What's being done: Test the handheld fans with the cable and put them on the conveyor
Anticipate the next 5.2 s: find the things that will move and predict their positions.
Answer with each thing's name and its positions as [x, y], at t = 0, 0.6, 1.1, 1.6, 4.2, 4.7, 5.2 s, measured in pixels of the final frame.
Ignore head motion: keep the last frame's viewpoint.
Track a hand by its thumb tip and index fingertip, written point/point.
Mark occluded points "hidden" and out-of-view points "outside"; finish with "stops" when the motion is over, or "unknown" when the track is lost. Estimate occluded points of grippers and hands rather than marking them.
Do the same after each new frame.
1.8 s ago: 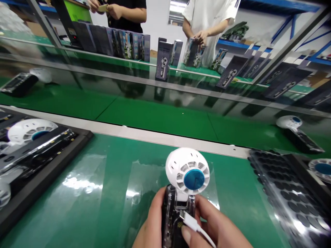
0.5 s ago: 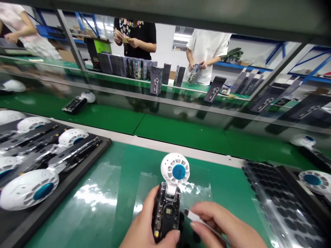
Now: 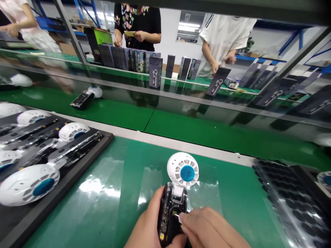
handheld fan with white head and black body: [177, 196] [173, 197] [164, 196] [169, 198] outside hidden hidden
white charging cable: hidden [228, 198] [243, 211] [266, 233] stops
handheld fan with white head and black body: [86, 97] [86, 97] [86, 97] [86, 97] [86, 97] [145, 107] [206, 170]
left hand: [176, 235]/[164, 188] [174, 207]/[163, 188] [166, 199]/[162, 185] [168, 206]/[162, 188] outside [148, 107]/[145, 107] [208, 205]/[197, 174]

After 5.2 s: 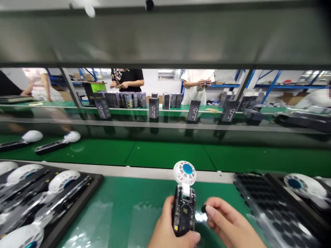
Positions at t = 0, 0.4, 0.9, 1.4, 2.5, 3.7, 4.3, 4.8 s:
white charging cable: outside outside outside outside outside [199, 213] [203, 232] [195, 218]
handheld fan with white head and black body: [185, 198] [186, 205] [187, 207] [183, 206] [183, 207] [183, 215] [184, 213] [176, 211]
small black round disc: [204, 209] [189, 221] [197, 216] [186, 218] [185, 217] [182, 222] hidden hidden
left hand: [195, 238]/[182, 203] [196, 245]/[183, 205] [195, 247]/[182, 207] [196, 239]/[182, 206] [195, 241]/[183, 205] [181, 212]/[182, 208] [182, 215]/[184, 214] [175, 207]/[181, 214]
right hand: [206, 206]/[204, 210] [195, 221]/[193, 229] [200, 213]/[198, 223] [190, 215]/[188, 223] [190, 220]/[186, 227] [203, 206]/[198, 199] [205, 231]/[207, 234] [200, 224]/[195, 223]

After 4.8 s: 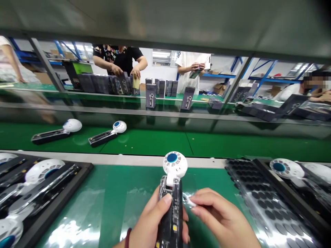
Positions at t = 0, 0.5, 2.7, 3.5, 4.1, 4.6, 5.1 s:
white charging cable: [190, 202] [187, 206] [191, 220] [210, 221] [217, 216] [222, 201] [217, 206]
handheld fan with white head and black body: [172, 196] [172, 197] [225, 145] stops
handheld fan with white head and black body: [108, 134] [108, 134] [153, 140] [185, 199] [187, 202] [188, 206] [187, 203]
small black round disc: hidden hidden hidden [196, 228] [202, 225] [204, 205] [197, 208]
left hand: [170, 192]/[176, 198] [167, 187]/[176, 195] [163, 144]/[159, 142] [198, 233]/[179, 186] [189, 214]/[179, 184] [185, 213]/[179, 188] [190, 225]/[175, 185]
right hand: [195, 206]/[191, 206] [194, 210]/[189, 217] [187, 232]/[189, 230] [204, 227]/[192, 226] [206, 225]/[205, 226] [204, 200]/[205, 208] [199, 207]/[197, 209]

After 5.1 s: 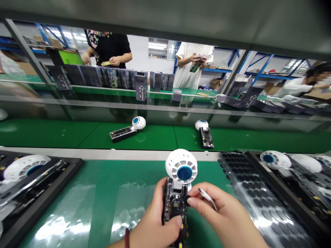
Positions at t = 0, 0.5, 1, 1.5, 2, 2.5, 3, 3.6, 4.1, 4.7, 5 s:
white charging cable: [208, 198] [195, 202] [197, 203] [193, 204] [190, 204] [199, 202] [194, 190] [190, 200] [192, 206] [191, 208] [190, 207]
handheld fan with white head and black body: [177, 196] [177, 197] [177, 196] [177, 196] [176, 197] [180, 200] [166, 196] [166, 191] [166, 191] [170, 193] [169, 191]
small black round disc: [188, 200] [178, 202] [182, 200] [178, 201] [177, 202] [179, 208] hidden hidden [167, 202] stops
left hand: [181, 217]/[168, 179] [185, 222]/[172, 179] [186, 221]/[171, 180] [186, 219]/[173, 180] [186, 219]/[173, 180] [176, 223]/[170, 182] [171, 194]/[170, 185] [168, 194]/[171, 186] [163, 186]/[171, 175] [161, 182]/[171, 177] [161, 182]/[170, 176]
right hand: [190, 199]/[189, 201] [182, 199]/[180, 207] [189, 200]/[182, 205] [186, 203]/[179, 208] [187, 204]/[178, 208] [189, 206]/[195, 204] [196, 191]/[189, 185] [190, 202]/[187, 206] [190, 206]/[184, 210] [185, 207]/[180, 210] [185, 206]/[182, 211]

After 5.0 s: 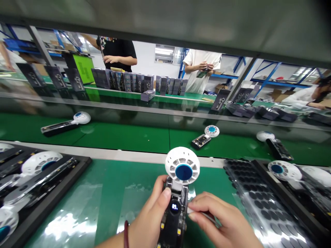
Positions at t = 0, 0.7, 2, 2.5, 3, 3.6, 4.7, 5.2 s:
white charging cable: [197, 212] [195, 211] hidden hidden [210, 173] [185, 234] [191, 225] [194, 221]
handheld fan with white head and black body: [177, 195] [178, 201] hidden hidden [198, 154] [182, 136] stops
handheld fan with white head and black body: [66, 124] [66, 124] [66, 124] [66, 124] [109, 143] [165, 168] [159, 186] [162, 189]

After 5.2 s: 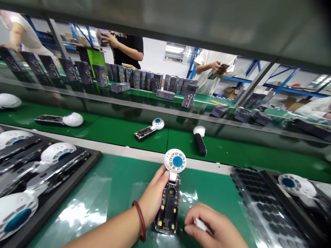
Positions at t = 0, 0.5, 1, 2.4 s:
white charging cable: [202, 225] [186, 190] [185, 192] [214, 219]
small black round disc: [184, 230] [172, 192] [172, 192] hidden
left hand: [170, 171]/[171, 165] [170, 171]/[173, 164] [171, 172]/[173, 163] [181, 190]/[174, 168]
right hand: [189, 226]/[185, 230] [178, 191]/[175, 187] [179, 192]/[178, 192] [206, 200]/[199, 190]

